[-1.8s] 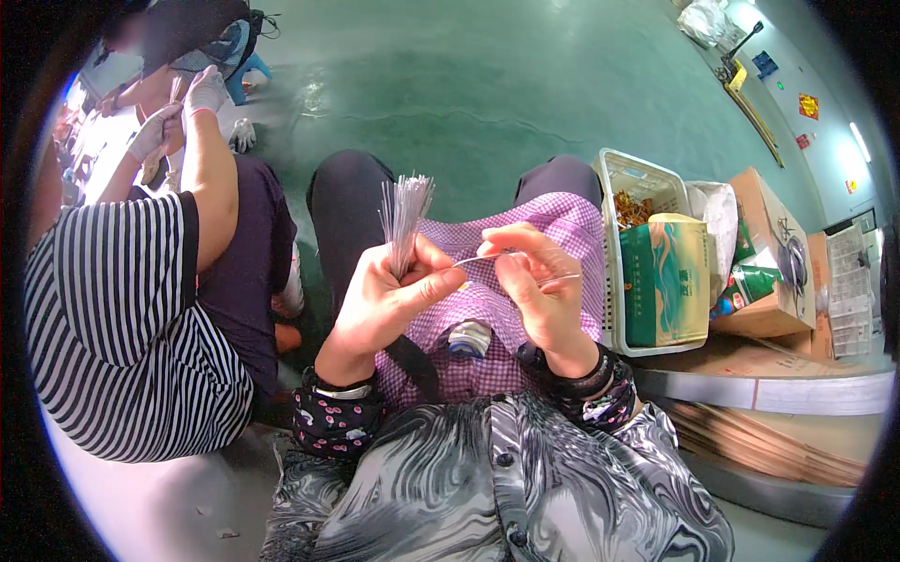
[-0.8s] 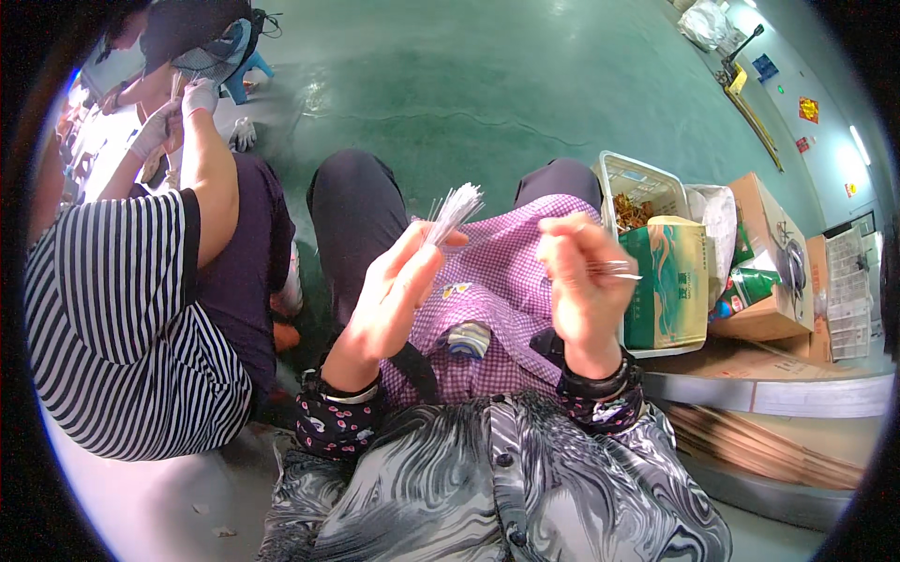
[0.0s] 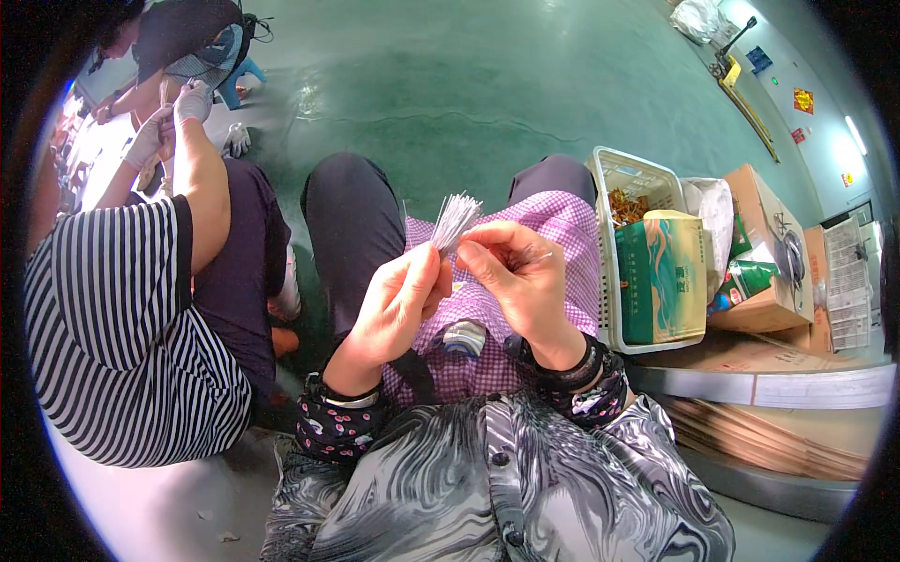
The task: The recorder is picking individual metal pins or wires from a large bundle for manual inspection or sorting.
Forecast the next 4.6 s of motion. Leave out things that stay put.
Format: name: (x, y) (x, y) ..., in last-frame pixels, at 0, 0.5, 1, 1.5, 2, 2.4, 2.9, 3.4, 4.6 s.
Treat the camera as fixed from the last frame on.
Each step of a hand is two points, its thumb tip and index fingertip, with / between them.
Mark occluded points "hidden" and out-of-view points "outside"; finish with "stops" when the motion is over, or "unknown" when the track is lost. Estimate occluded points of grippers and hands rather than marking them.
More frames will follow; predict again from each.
large bundle of thin silver wires: (444, 236) (436, 234) (435, 237) (396, 225) (414, 234) (400, 232) (387, 241) (393, 243) (242, 231)
small bunch of thin silver wires: (532, 257) (538, 252) (622, 233) (574, 243) (518, 263) (520, 264) (525, 268) (528, 271) (547, 277)
single thin silver wire: hidden (456, 244) (512, 294) (473, 259) (467, 257) (463, 255) (457, 254) (456, 261) (402, 233)
left hand: (429, 249)/(449, 288) (418, 246)/(443, 281) (419, 249)/(433, 287) (458, 268)/(459, 228) (466, 286)/(480, 268) (455, 256)/(449, 263) (425, 244)/(444, 234) (444, 267)/(453, 241) (291, 204)/(302, 199)
right hand: (467, 250)/(466, 240) (479, 242)/(475, 231) (585, 201)/(576, 196) (511, 236)/(507, 222) (471, 293)/(451, 206) (463, 278)/(449, 261) (469, 269)/(458, 278) (476, 271)/(461, 275) (507, 272)/(502, 273)

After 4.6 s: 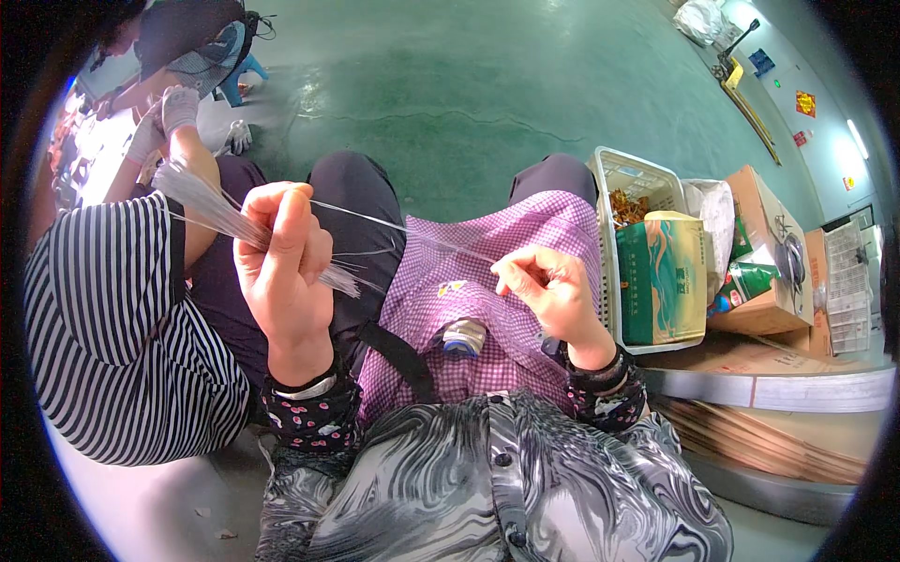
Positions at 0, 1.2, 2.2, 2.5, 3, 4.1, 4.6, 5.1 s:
large bundle of thin silver wires: (239, 225) (393, 228) (349, 223) (345, 219) (342, 220) (333, 220) (341, 214) (340, 226)
small bunch of thin silver wires: (548, 275) (514, 304) (515, 295) (515, 300) (512, 315) (528, 284) (517, 311) hidden
single thin silver wire: (402, 229) (463, 269) (448, 256) (441, 252) (436, 249) (436, 258) (441, 259) (445, 265)
left hand: (290, 198)/(301, 193) (452, 248)/(452, 249) (410, 226)/(410, 227) (404, 219)/(405, 224) (394, 217)/(396, 222) (387, 223)/(394, 224) (401, 227)/(401, 235) (401, 240)/(398, 247)
right hand: (507, 270)/(503, 271) (479, 290)/(473, 308) (475, 292)/(475, 295) (472, 295)/(480, 283) (475, 286)/(481, 276) (483, 291)/(470, 306) (480, 293)/(484, 285) (491, 290)/(483, 302)

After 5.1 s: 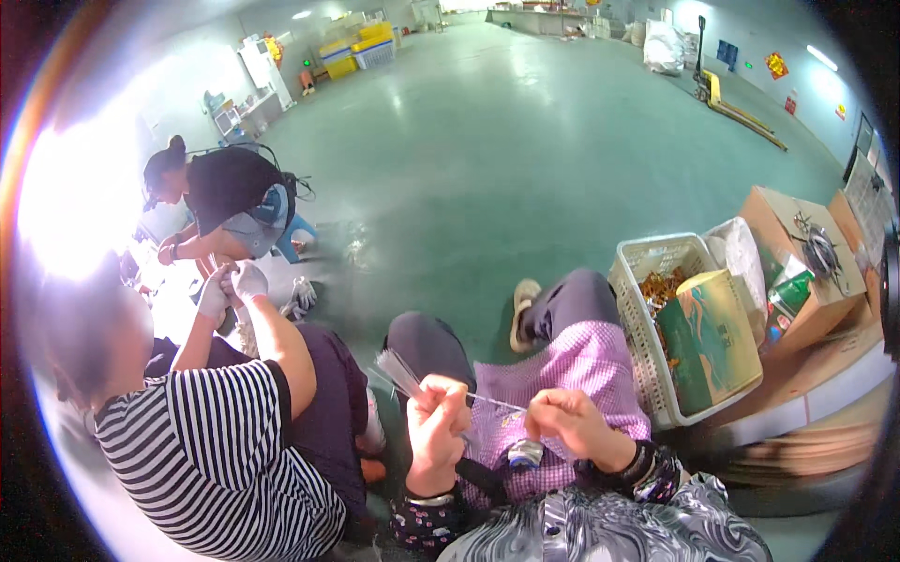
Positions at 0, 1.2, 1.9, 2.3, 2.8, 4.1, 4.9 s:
large bundle of thin silver wires: (412, 386) (440, 383) (443, 388) (431, 381) (448, 375) (452, 368) (461, 356)
small bunch of thin silver wires: hidden hidden hidden (563, 440) (584, 427) (569, 427) (589, 423)
single thin silver wire: (496, 402) (522, 404) (519, 409) (503, 414) hidden hidden hidden
left hand: (459, 390)/(458, 396) (486, 391)/(484, 392) (490, 392)/(490, 395) (479, 390)/(475, 391) (495, 383)/(492, 383) (498, 377)/(497, 376) (502, 366)/(499, 365)
right hand: (536, 413)/(532, 422) (558, 414)/(560, 436) (548, 425)/(552, 424) (541, 433)/(535, 431) (553, 429)/(550, 435) (549, 418)/(552, 416) (556, 414)/(557, 422)

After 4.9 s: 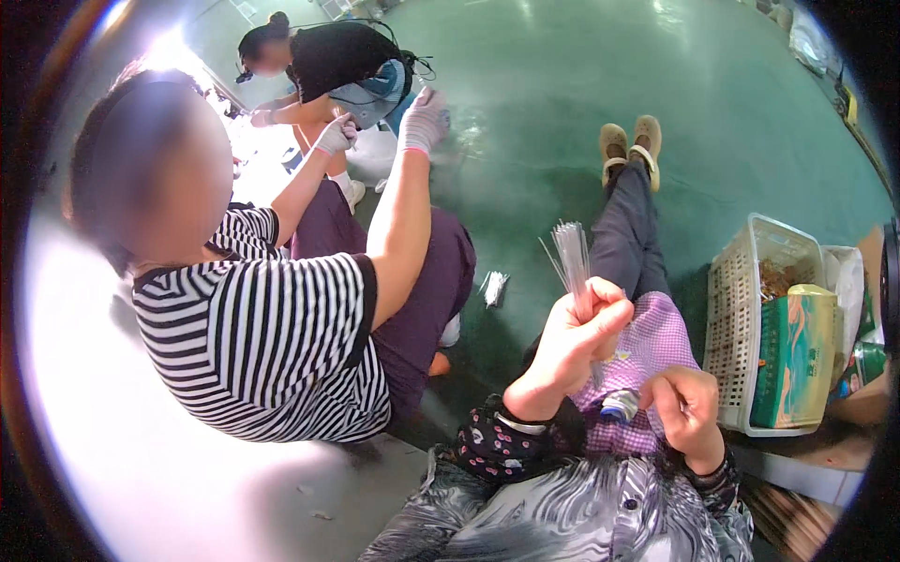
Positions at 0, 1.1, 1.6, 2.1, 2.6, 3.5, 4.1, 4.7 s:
large bundle of thin silver wires: (578, 281) (571, 291) (572, 277) (546, 264) (592, 286) (531, 274) (522, 273) (502, 279)
small bunch of thin silver wires: (683, 406) (673, 411) hidden hidden hidden (669, 336) (687, 333) hidden
left hand: (622, 308)/(618, 305) (613, 311)/(613, 310) (615, 298)/(613, 301) (597, 295)/(589, 297) (633, 322)/(626, 321) (532, 240)/(552, 231) (514, 230)/(528, 220) (487, 235)/(501, 223)
right hand: (656, 382)/(652, 391) (646, 394)/(638, 392) (657, 380)/(649, 388) (644, 383)/(636, 384) (630, 348)/(632, 318) (651, 319)/(636, 295) (671, 322)/(645, 306) (590, 337)/(586, 330)

